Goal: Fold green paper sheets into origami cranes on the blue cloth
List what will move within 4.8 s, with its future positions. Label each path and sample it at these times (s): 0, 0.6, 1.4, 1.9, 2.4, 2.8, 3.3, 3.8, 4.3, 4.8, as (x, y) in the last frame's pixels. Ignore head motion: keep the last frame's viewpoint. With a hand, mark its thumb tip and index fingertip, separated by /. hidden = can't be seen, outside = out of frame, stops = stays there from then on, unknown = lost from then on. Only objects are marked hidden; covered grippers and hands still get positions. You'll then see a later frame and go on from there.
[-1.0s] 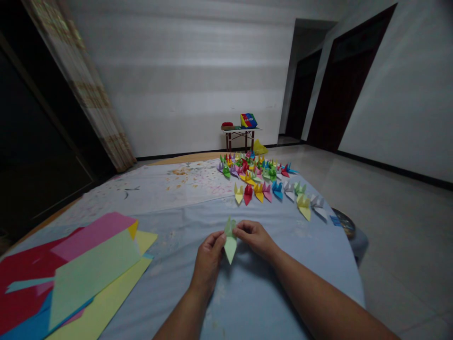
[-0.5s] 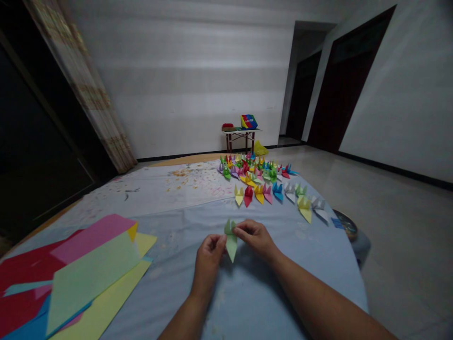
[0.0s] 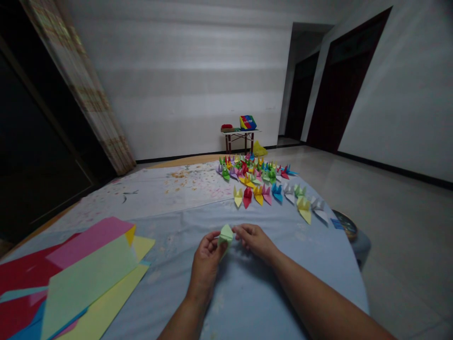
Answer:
pale green origami crane: (226, 234) (229, 235) (234, 237) (235, 239) (236, 243) (236, 242) (236, 242) (235, 242) (225, 236) (226, 245)
left hand: (227, 241)/(221, 234) (232, 243)/(234, 248) (234, 245)/(238, 256) (236, 247)/(238, 258) (238, 250)/(238, 262) (237, 249)/(238, 262) (237, 249)/(238, 261) (236, 247)/(237, 260) (226, 239)/(232, 244) (222, 239)/(219, 236)
right hand: (235, 228)/(233, 237) (233, 233)/(236, 242) (236, 228)/(242, 238) (235, 230)/(240, 241) (236, 228)/(241, 240) (237, 227)/(242, 238) (236, 227)/(240, 238) (235, 229)/(240, 241) (234, 230)/(232, 228) (230, 238)/(231, 239)

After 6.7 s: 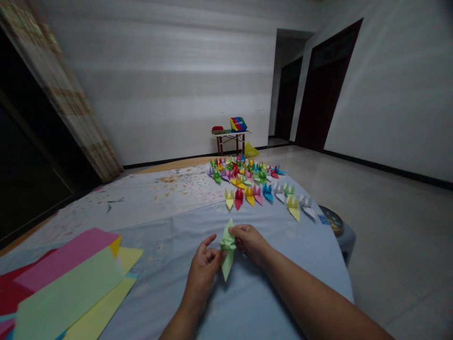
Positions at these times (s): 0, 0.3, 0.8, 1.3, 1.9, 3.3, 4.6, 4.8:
pale green origami crane: (228, 246) (227, 247) (222, 245) (224, 236) (256, 209) (282, 211) stops
left hand: (227, 250)/(216, 236) (227, 249)/(216, 236) (221, 246)/(211, 237) (216, 244)/(208, 236) (218, 245)/(211, 237) (219, 245)/(213, 236) (224, 261)/(224, 253) (220, 267)/(222, 261)
right hand: (229, 229)/(236, 238) (229, 228)/(238, 237) (234, 220)/(232, 226) (229, 230)/(229, 231) (263, 205)/(261, 206) (263, 218)/(260, 212) (245, 249)/(244, 244) (245, 247)/(244, 244)

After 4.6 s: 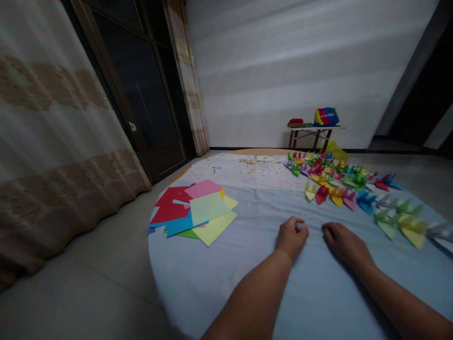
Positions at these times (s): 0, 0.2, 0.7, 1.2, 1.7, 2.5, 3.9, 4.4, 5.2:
bright green paper sheet: (188, 233) (188, 233) (188, 233) (188, 233) (188, 233) (188, 233) (188, 233) (199, 230) (216, 225)
left hand: (307, 228)/(306, 224) (304, 229)/(304, 227) (288, 228)/(288, 226) (285, 230)/(286, 229) (280, 230)/(282, 228) (222, 215)/(222, 206) (202, 217)/(200, 216) unknown
right hand: (325, 232)/(323, 230) (326, 231)/(324, 229) (327, 226)/(322, 226) (323, 225)/(314, 223) (320, 228)/(313, 227) stops

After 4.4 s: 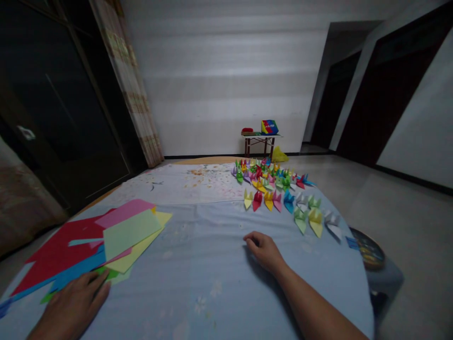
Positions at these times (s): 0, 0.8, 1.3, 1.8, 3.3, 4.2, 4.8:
bright green paper sheet: (89, 294) (109, 285) (187, 268) (224, 246) (236, 242) (228, 244) (236, 259)
right hand: (250, 241)/(244, 242) (248, 244)/(245, 244) (248, 244)/(245, 243) (263, 243)/(250, 229) (256, 247)/(254, 237) (256, 248)/(255, 247) (254, 253)/(246, 240)

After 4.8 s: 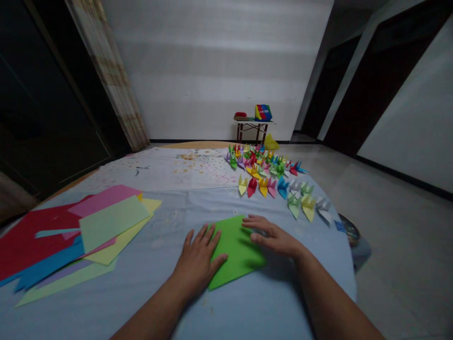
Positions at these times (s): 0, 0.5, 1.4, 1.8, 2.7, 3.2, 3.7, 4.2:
bright green paper sheet: (235, 249) (233, 251) (226, 254) (224, 242) (230, 235) stops
left hand: (224, 255)/(221, 234) (223, 259)/(220, 236) (210, 245)/(212, 253) (227, 285)/(226, 260) (212, 247)/(215, 242) (216, 250)/(217, 243) (217, 249)/(217, 243) (217, 246)/(217, 244)
right hand: (252, 240)/(242, 227) (249, 237)/(250, 220) (246, 291)/(231, 257) unknown

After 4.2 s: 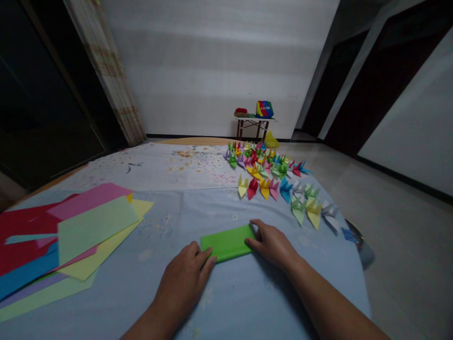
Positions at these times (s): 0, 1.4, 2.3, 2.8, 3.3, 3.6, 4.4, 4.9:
left hand: (213, 260)/(214, 256) (209, 253)/(213, 252) (208, 263)/(211, 254) (211, 263)/(212, 257) (210, 264)/(211, 253) (209, 263)/(211, 254) (210, 299)/(206, 272) (216, 265)/(219, 257)
right hand: (249, 241)/(250, 223) (249, 241)/(247, 226) (247, 241)/(240, 241) (223, 280)/(216, 261) (246, 282)/(238, 256) (253, 254)/(252, 250) (233, 247)/(227, 235) (239, 237)/(234, 228)

